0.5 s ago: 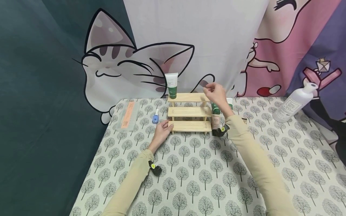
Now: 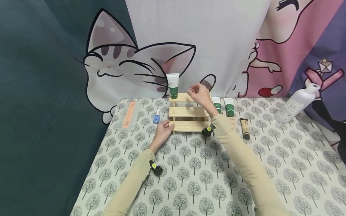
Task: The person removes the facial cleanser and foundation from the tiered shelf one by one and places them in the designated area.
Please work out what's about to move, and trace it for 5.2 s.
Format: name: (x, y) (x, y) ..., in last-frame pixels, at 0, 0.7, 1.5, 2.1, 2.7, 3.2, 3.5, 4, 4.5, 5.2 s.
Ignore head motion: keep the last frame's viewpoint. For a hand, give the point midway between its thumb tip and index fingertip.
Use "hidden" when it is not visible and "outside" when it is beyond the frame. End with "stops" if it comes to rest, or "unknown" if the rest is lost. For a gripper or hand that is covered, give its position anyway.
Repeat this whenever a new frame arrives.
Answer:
white and green facial cleanser tube: (174, 85) (174, 85) (177, 82) (194, 78) (213, 76) (229, 78) (236, 81) (243, 87) (245, 94) (242, 104)
right hand: (189, 88) (175, 91) (176, 89) (193, 85) (211, 84) (227, 85) (234, 88) (243, 94) (245, 102) (244, 109)

